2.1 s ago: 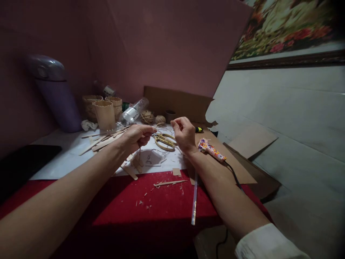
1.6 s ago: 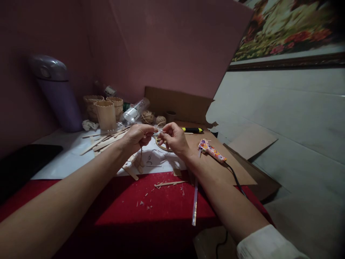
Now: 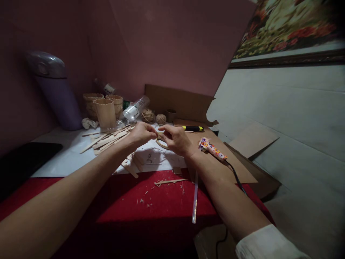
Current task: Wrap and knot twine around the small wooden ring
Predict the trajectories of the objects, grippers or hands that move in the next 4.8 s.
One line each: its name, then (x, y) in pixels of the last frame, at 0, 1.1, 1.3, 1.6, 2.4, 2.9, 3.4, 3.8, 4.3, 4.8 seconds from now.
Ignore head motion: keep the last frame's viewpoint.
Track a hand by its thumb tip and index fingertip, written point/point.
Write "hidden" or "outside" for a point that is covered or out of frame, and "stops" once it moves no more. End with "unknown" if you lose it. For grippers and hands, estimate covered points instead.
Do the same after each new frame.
short piece of jute twine: (157, 132) (161, 135) (162, 135) (161, 136) (160, 135) (140, 148) stops
left hand: (158, 137)/(159, 138) (163, 141)/(161, 141) (163, 138)/(161, 139) (163, 137)/(160, 139) (161, 136)/(158, 139) (160, 134)/(156, 135) (161, 134)/(156, 135) (158, 130)/(152, 131) (159, 130)/(154, 132) (161, 132)/(159, 133)
right hand: (160, 136)/(158, 134) (163, 132)/(163, 132) (164, 130)/(164, 131) (164, 129)/(162, 127) (160, 136)/(163, 139) (161, 133)/(164, 137) (160, 134)/(164, 138) (164, 128)/(163, 131) (160, 133)/(162, 134) (159, 129)/(161, 128)

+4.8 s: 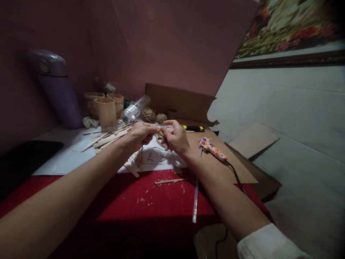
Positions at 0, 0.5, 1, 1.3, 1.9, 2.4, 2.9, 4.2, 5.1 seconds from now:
short piece of jute twine: (142, 147) (141, 147) (145, 144) (147, 146) (155, 144) (154, 144) (155, 143) (156, 142) (153, 142)
right hand: (160, 128)/(162, 127) (162, 127)/(165, 132) (162, 128)/(165, 132) (162, 128)/(165, 132) (162, 128)/(165, 131) (162, 129)/(164, 132) (163, 126)/(165, 126) (161, 126)/(167, 130) (163, 133)/(161, 135)

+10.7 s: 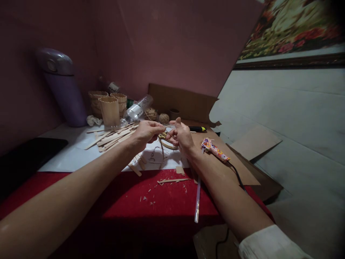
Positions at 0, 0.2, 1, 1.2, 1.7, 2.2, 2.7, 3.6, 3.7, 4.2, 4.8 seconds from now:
left hand: (167, 129)/(164, 130) (167, 129)/(164, 132) (168, 132)/(166, 135) (168, 132)/(164, 137) (168, 132)/(157, 135) (165, 130)/(160, 131) (165, 131)/(158, 131) (161, 129)/(161, 129) (162, 130)/(162, 130) (167, 131)/(164, 132) (166, 131)/(166, 131)
right hand: (176, 116)/(170, 123) (169, 121)/(168, 126) (166, 128)/(167, 130) (166, 127)/(168, 130) (163, 128)/(167, 134) (167, 125)/(168, 132) (171, 121)/(167, 129) (163, 131)/(164, 134) (164, 129)/(165, 133) (167, 126)/(169, 131) (170, 121)/(169, 129)

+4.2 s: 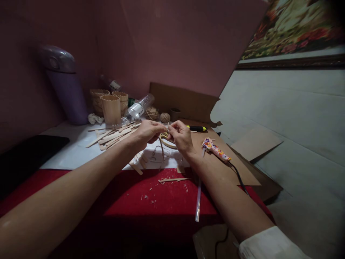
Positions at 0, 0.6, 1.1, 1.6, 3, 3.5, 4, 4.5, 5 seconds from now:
left hand: (168, 130)/(165, 131) (168, 130)/(167, 130) (167, 130)/(164, 133) (168, 130)/(161, 132) (166, 131)/(156, 130) (163, 126)/(158, 127) (167, 130)/(165, 130) stops
right hand: (168, 125)/(170, 130) (172, 120)/(170, 128) (167, 125)/(169, 128) (167, 128)/(170, 130) (180, 117)/(172, 122) (166, 127)/(167, 133) (167, 127)/(168, 133) (168, 124)/(169, 131) (175, 121)/(170, 122)

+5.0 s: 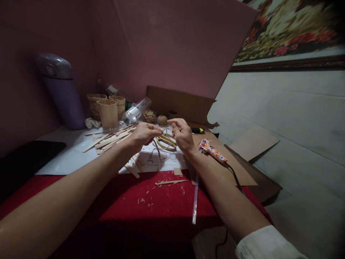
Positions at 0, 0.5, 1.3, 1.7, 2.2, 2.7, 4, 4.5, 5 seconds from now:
left hand: (164, 133)/(162, 133) (163, 138)/(161, 139) (161, 132)/(158, 133) (162, 134)/(156, 134) (160, 130)/(154, 131) (163, 132)/(159, 135) (164, 132)/(161, 135) (164, 134)/(160, 137) (164, 131)/(161, 132)
right hand: (171, 124)/(167, 125) (168, 130)/(167, 133) (170, 136)/(168, 137) (168, 137)/(165, 138) (168, 130)/(166, 129) (163, 133)/(163, 134) (171, 124)/(167, 126) (165, 131)/(165, 135) (165, 130)/(167, 133)

